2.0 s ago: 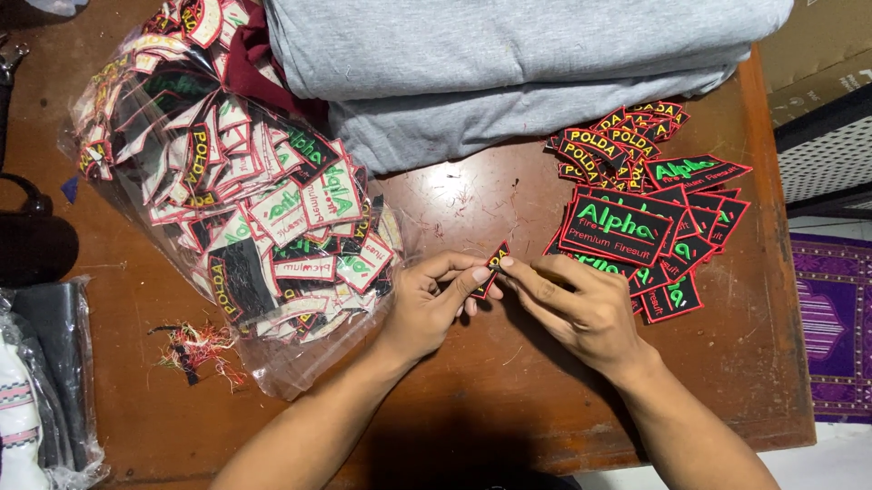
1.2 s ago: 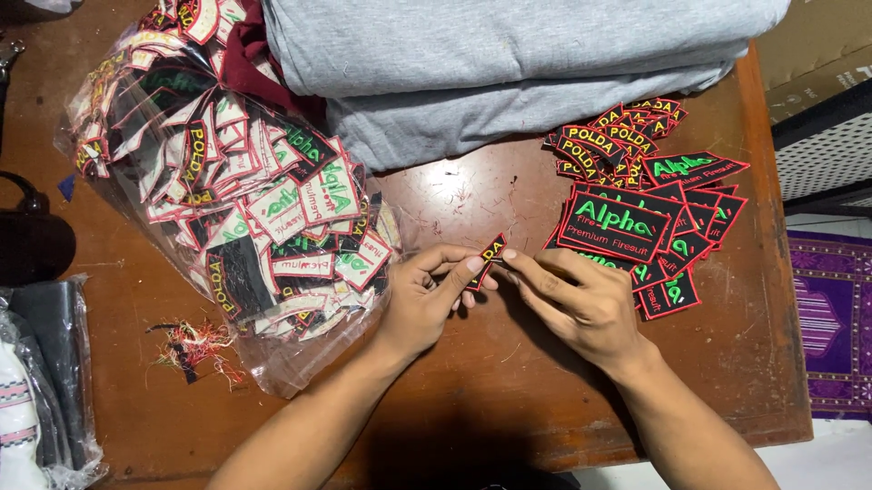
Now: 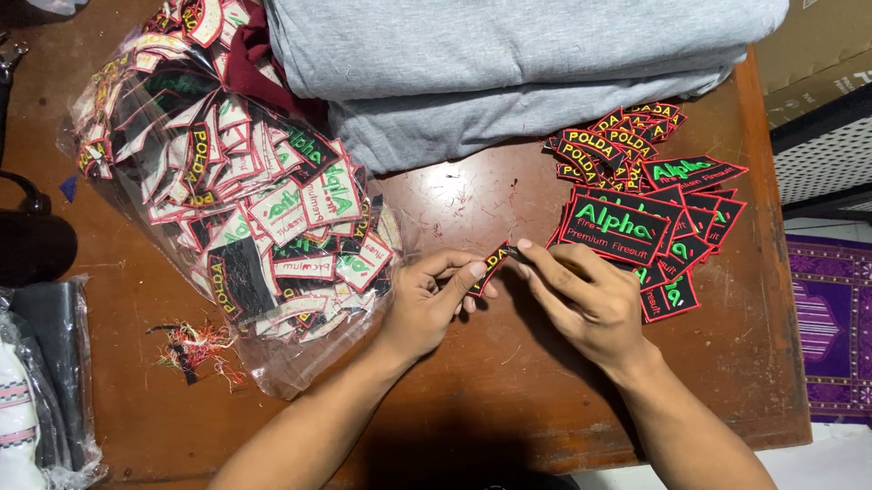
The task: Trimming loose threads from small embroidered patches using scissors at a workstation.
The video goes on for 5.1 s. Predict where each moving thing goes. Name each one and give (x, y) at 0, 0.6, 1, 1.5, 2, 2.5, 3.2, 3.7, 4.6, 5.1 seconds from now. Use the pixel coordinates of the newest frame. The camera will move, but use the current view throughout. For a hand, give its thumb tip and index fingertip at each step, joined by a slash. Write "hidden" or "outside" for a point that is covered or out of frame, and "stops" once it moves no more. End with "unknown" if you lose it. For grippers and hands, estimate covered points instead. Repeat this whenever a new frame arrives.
right hand: (527, 269)/(519, 248) (519, 274)/(508, 255) (517, 274)/(507, 257) (522, 266)/(517, 245) (520, 274)/(512, 255) (515, 274)/(509, 255) (518, 272)/(510, 252) (518, 275)/(505, 256) (523, 277)/(506, 264) (543, 260)/(526, 231)

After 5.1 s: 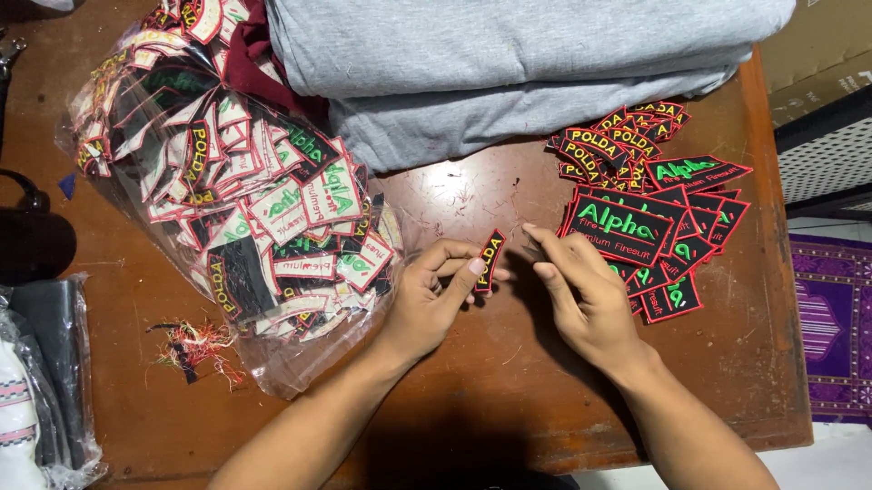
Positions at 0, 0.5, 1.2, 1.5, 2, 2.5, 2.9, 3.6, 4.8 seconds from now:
small curved black POLDA patch: (488, 263) (509, 283) (494, 283) (491, 276) (489, 269) (489, 271) (489, 272) (490, 268) (495, 255)
yellow-handled thread snips: (553, 261) (565, 267) (552, 262) (552, 275) (535, 268) (533, 267) (533, 269) (545, 260) (538, 270)
left hand: (485, 264)/(490, 255) (504, 285)/(507, 268) (495, 282)/(502, 271) (489, 277)/(494, 266) (487, 274)/(490, 259) (490, 276)/(491, 261) (490, 277)/(493, 264) (499, 278)/(498, 259) (489, 265)/(491, 252)
right hand: (545, 261)/(528, 232) (525, 268)/(523, 277) (537, 253)/(511, 264) (529, 273)/(526, 237) (526, 278)/(512, 256) (530, 282)/(511, 258) (530, 280)/(510, 260) (537, 266)/(528, 239) (521, 272)/(509, 249)

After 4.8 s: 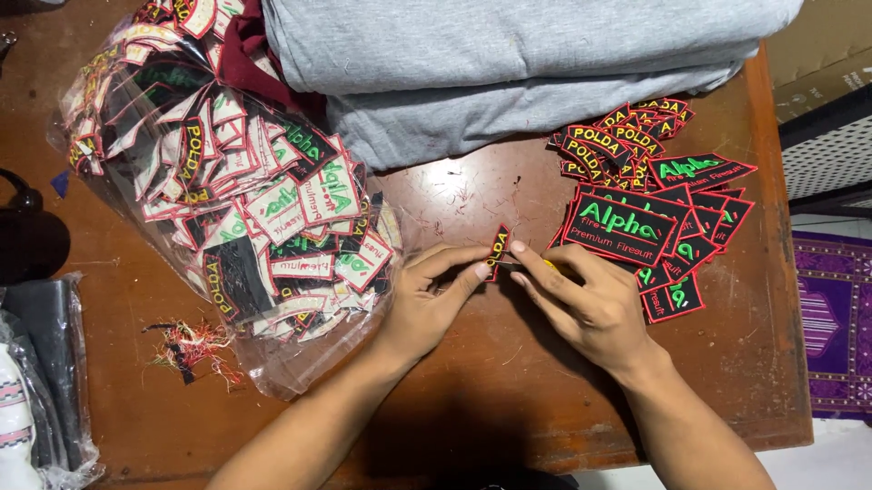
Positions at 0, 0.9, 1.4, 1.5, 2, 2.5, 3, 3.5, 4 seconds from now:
right hand: (523, 273)/(511, 250) (519, 272)/(507, 251) (521, 273)/(506, 252) (520, 276)/(505, 257) (524, 281)/(506, 265) (518, 286)/(499, 264) stops

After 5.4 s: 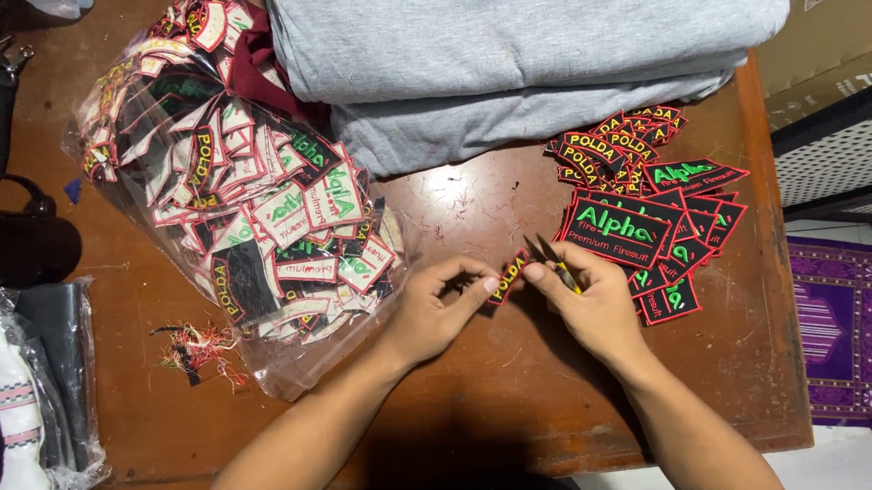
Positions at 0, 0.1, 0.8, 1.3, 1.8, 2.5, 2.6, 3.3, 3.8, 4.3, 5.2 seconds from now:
small curved black POLDA patch: (508, 278) (509, 282) (509, 283) (508, 283) (508, 280) (507, 268) (498, 256) stops
yellow-handled thread snips: (557, 267) (557, 270) (556, 274) (560, 273) (558, 273) (567, 265) (560, 253) (533, 265) stops
left hand: (496, 279)/(499, 277) (496, 285)/(500, 281) (489, 292)/(503, 284) (477, 294)/(504, 286) (494, 272)/(506, 289) (494, 283)/(506, 274) (483, 269)/(495, 263) (483, 259)/(493, 249) (487, 264)/(497, 252) (484, 268)/(491, 260) (479, 266)/(487, 260)
right hand: (524, 265)/(520, 260) (524, 269)/(524, 271) (520, 274)/(522, 280) (511, 270)/(513, 276) (507, 272)/(509, 278) (539, 258)/(532, 254) (564, 249)/(544, 233) (522, 268)/(516, 245) (520, 274)/(515, 248) (523, 279)/(509, 256) (524, 278)/(514, 259)

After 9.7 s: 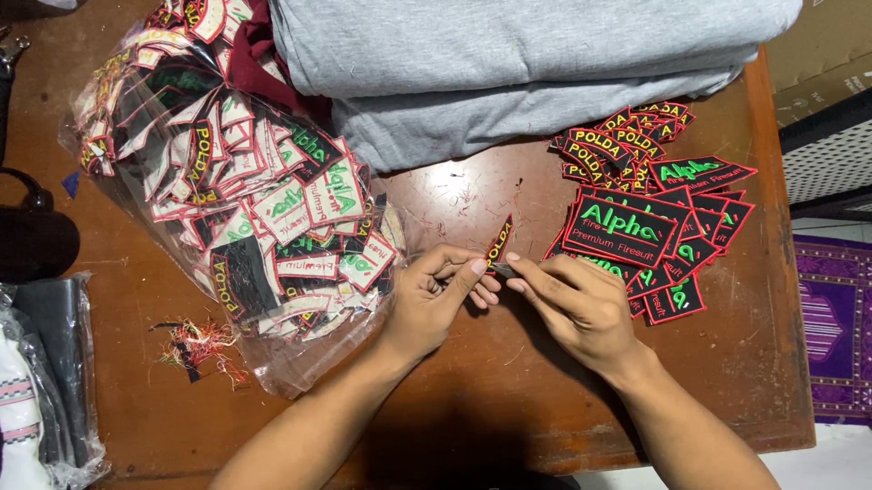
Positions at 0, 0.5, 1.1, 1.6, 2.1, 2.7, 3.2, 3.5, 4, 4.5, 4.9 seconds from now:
small curved black POLDA patch: (499, 245) (501, 247) (501, 247) (502, 251) (503, 252) (503, 256) (503, 249) (502, 252) (502, 253) (508, 288) (511, 285)
yellow-handled thread snips: (533, 278) (531, 279) (534, 276) (533, 277) (533, 278) (534, 281) (535, 277) (533, 279) (534, 280) (554, 276) (558, 277)
left hand: (481, 265)/(489, 259) (481, 265)/(489, 259) (480, 265)/(487, 259) (483, 267)/(491, 263) (483, 267)/(491, 267) (485, 270)/(494, 270) (480, 263)/(489, 261) (484, 268)/(491, 266) (484, 267)/(491, 267) (497, 289)/(501, 289) (502, 286)/(507, 282)
right hand: (517, 278)/(508, 263) (515, 280)/(505, 265) (519, 277)/(510, 262) (520, 279)/(507, 262) (524, 283)/(506, 262) (525, 283)/(506, 270) (520, 278)/(510, 263) (519, 282)/(509, 269) (518, 282)/(508, 267) (517, 281)/(517, 265) (522, 282)/(526, 278)

